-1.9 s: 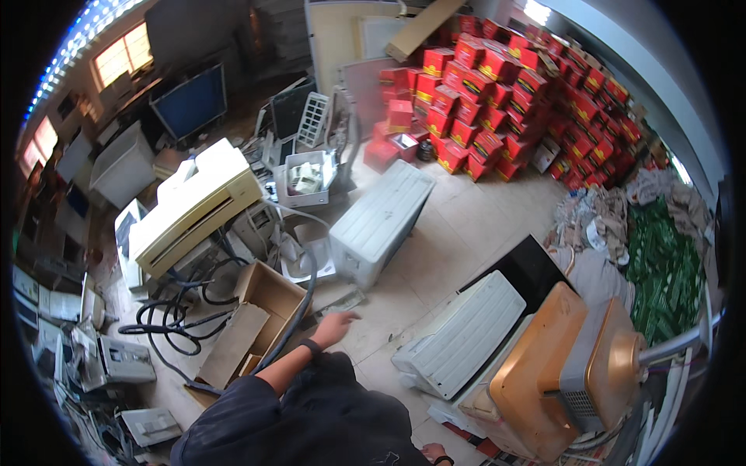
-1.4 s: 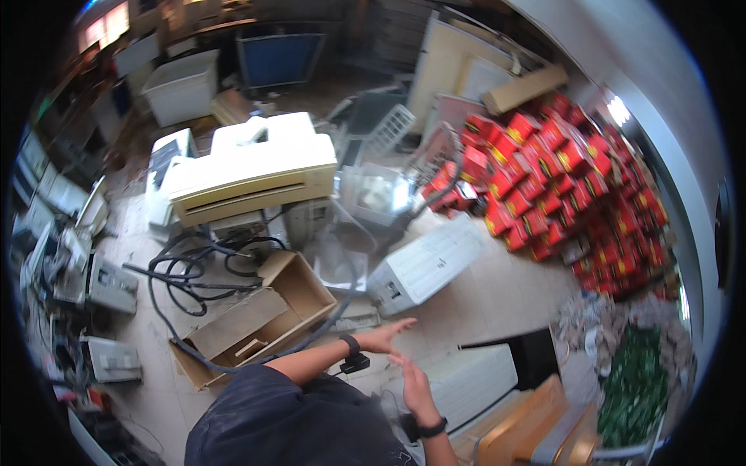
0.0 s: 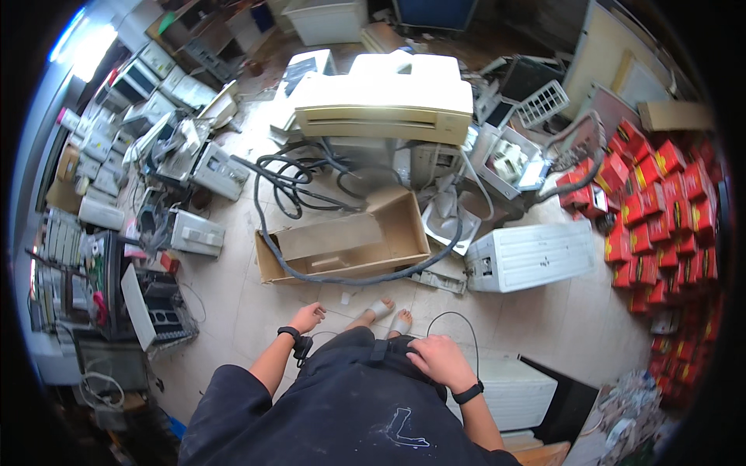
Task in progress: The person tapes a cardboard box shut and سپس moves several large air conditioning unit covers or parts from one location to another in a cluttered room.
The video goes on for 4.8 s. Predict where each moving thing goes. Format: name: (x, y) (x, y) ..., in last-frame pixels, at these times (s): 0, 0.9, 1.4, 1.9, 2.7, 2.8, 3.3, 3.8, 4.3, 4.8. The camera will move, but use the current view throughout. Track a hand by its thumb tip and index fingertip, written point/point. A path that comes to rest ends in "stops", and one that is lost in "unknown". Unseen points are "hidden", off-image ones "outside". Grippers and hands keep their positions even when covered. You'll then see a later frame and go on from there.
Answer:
left hand: (318, 315)/(322, 313) (351, 278)/(353, 276) (402, 282)/(401, 283) (503, 319)/(502, 318) (477, 296)/(474, 300) (481, 294)/(478, 296) (464, 264)/(454, 270) (478, 256)/(470, 265) (480, 255)/(471, 264) (481, 243)/(471, 250)
right hand: (412, 355)/(417, 350) (444, 343)/(449, 337) (512, 336)/(513, 332) (603, 328)/(602, 313) (590, 323)/(588, 325) (594, 320)/(591, 322) (580, 246)/(579, 250) (588, 247)/(588, 253) (589, 245)/(588, 253) (589, 281)/(585, 287)

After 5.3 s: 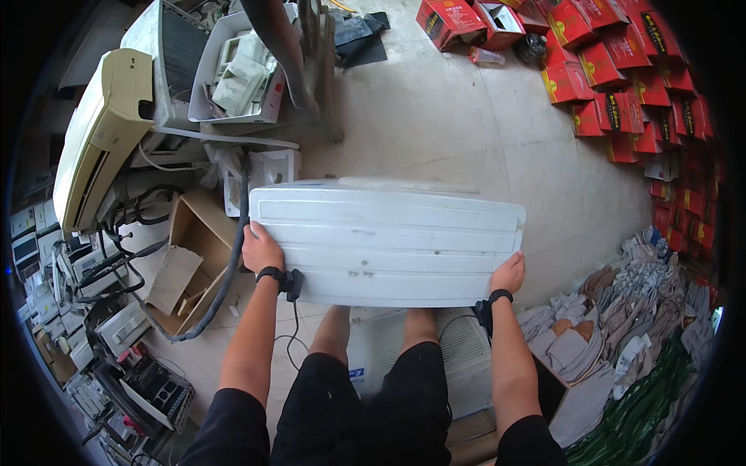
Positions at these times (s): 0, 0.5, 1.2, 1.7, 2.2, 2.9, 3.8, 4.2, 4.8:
white air conditioner outdoor unit with rust spots: (386, 245) (388, 250) (395, 262) (407, 267) (411, 270) (418, 291) (419, 306) stops
left hand: (254, 222)/(256, 231) (259, 242)/(262, 249) (277, 275)/(274, 275) (310, 307)/(298, 306) (327, 321)/(310, 321) (311, 322)/(296, 316) (285, 217)/(286, 221) (350, 123)/(347, 130) (328, 281)/(328, 275)
right hand: (521, 252)/(516, 254) (525, 245)/(520, 247) (533, 236)/(530, 237) (547, 209)/(547, 210) (548, 203)/(549, 202) (540, 285)/(536, 287) (299, 382)/(305, 382) (264, 326)/(261, 322) (238, 314)/(238, 310)

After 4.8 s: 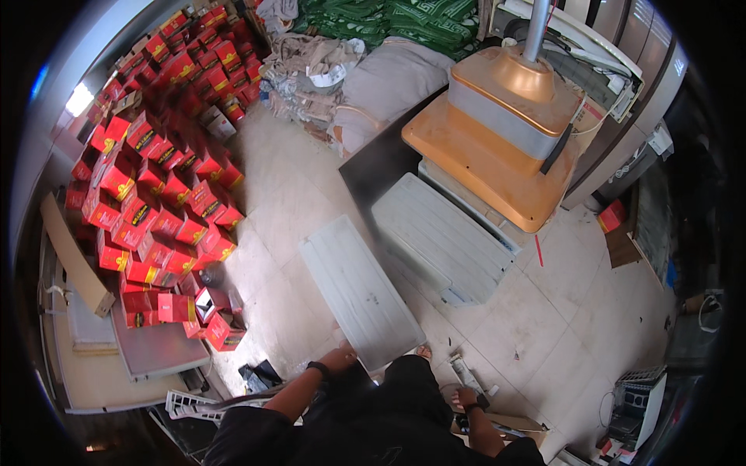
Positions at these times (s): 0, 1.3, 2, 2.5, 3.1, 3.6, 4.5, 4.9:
white ribbed air conditioner outdoor unit: (441, 240) (441, 240) (429, 244) (424, 246) (420, 253) stops
left hand: (352, 359)/(353, 359) (364, 237)/(362, 239) (380, 220)/(373, 203) (373, 216)/(369, 200) (364, 228)/(358, 209) (348, 248)/(353, 241) (255, 298)/(253, 300) (291, 247)/(292, 247)
right hand: (451, 394)/(449, 394) (483, 300)/(491, 301) (487, 294)/(493, 303) (470, 306)/(475, 316) (472, 308)/(470, 319) (431, 342)/(439, 343) (394, 363)/(391, 366) (377, 354)/(387, 367)

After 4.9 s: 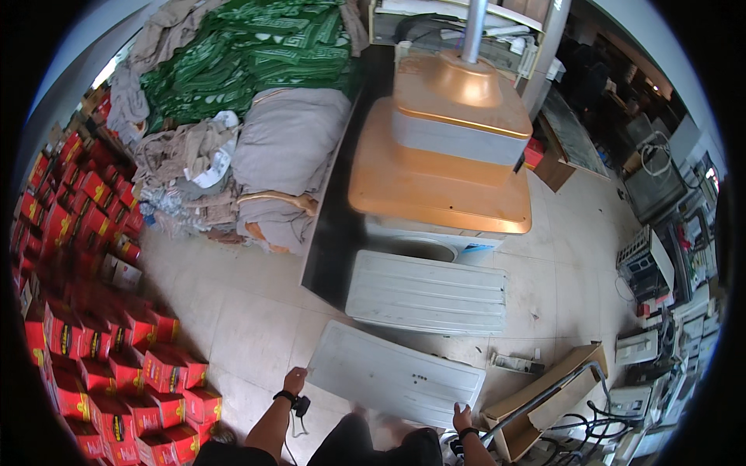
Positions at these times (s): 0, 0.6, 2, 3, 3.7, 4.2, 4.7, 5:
left hand: (305, 372)/(304, 369) (310, 347)/(311, 356) (310, 346)/(311, 348) (329, 360)/(327, 363) (332, 366)/(328, 366) (317, 334)/(312, 332) (327, 326)/(321, 334) (311, 320)/(320, 330)
right hand: (455, 404)/(466, 406) (487, 397)/(481, 401) (491, 397)/(482, 395) (493, 405)/(497, 405) (486, 403)/(486, 408) (483, 402)/(480, 405) (493, 392)/(493, 396) (488, 391)/(481, 395)

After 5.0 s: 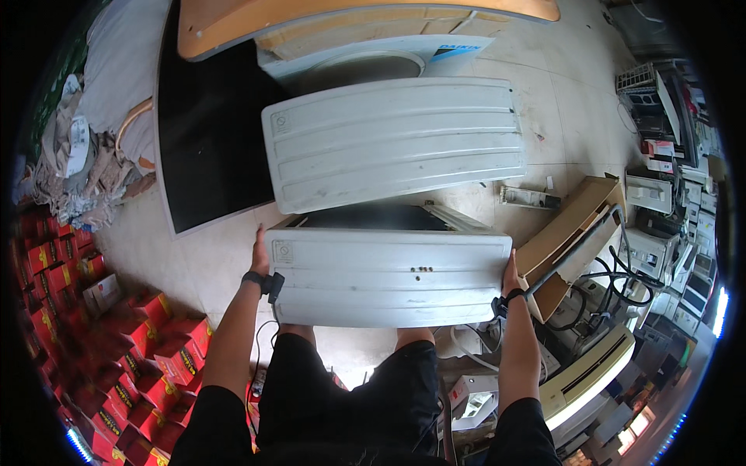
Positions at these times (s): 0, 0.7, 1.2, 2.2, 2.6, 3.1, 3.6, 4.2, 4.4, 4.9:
white air conditioner outdoor unit with rust spots: (390, 274) (387, 273) (383, 276) (364, 279) (362, 279) (362, 280) (360, 278) (357, 299) (339, 318) (342, 389)
left hand: (255, 229)/(273, 233) (263, 224)/(279, 229) (253, 232)/(258, 236) (243, 240)/(247, 242) (246, 235)/(245, 230) (256, 235)/(270, 234) (243, 233)/(258, 234) (233, 267)/(244, 267) (197, 283)/(212, 285) (151, 377)/(173, 375)
right hand: (510, 247)/(501, 248) (513, 252)/(500, 255) (510, 256)/(498, 258) (503, 250)/(487, 251) (501, 260)/(487, 261) (507, 267)/(490, 265) (500, 266)/(486, 266) (505, 302)/(491, 296) (494, 318)/(476, 312) (527, 340)/(501, 338)

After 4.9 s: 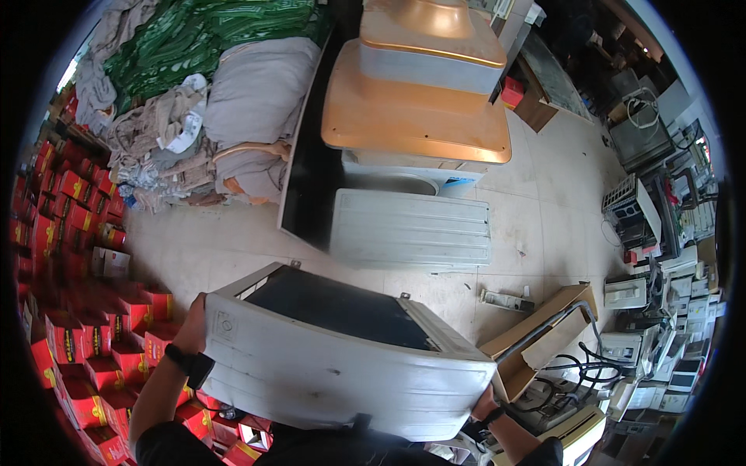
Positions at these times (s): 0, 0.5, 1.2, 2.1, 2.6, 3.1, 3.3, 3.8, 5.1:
white air conditioner outdoor unit with rust spots: (344, 355) (348, 381) (362, 348) (410, 255) (421, 233) (429, 203) (432, 200) (433, 194) (420, 194)
left hand: (213, 293)/(231, 300) (216, 313)/(234, 323) (203, 248)/(230, 262) (250, 167)/(275, 176) (277, 116)/(304, 138) (288, 103)/(309, 123) (289, 101)/(310, 123) (293, 97)/(312, 119) (245, 188)/(247, 207)
right hand: (482, 375)/(461, 373) (502, 426)/(483, 416) (524, 404)/(508, 389) (573, 294)/(548, 291) (571, 258)/(549, 257) (567, 229)/(546, 232) (566, 223)/(545, 228) (561, 226)/(542, 227) (568, 218)/(546, 221)

